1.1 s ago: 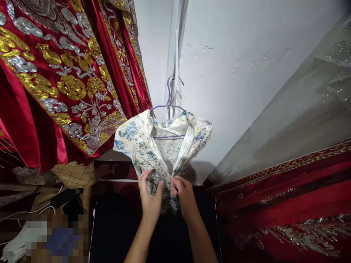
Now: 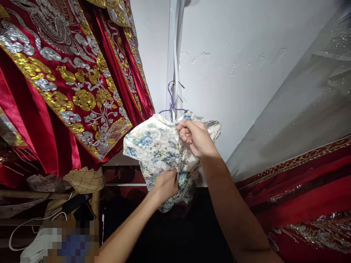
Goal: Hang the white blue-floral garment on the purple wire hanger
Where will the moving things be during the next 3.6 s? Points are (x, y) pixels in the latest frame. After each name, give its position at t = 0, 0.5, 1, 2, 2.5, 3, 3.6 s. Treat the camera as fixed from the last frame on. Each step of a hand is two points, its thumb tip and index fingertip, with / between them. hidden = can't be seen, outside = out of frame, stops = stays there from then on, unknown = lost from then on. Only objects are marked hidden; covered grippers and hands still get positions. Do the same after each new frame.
white blue-floral garment: (167, 157) (168, 159) (172, 154) (168, 200) (169, 168) (173, 165) (179, 167)
purple wire hanger: (173, 114) (173, 114) (173, 114) (173, 114) (173, 114) (173, 114) (185, 117)
left hand: (176, 181)/(177, 181) (164, 125)/(166, 127) (136, 164)/(139, 164) (158, 177)/(168, 172) (142, 168)/(137, 175) (138, 144)/(135, 138) (149, 129)/(150, 126)
right hand: (181, 124)/(179, 130) (172, 139)/(171, 146) (174, 171)/(172, 183) unknown

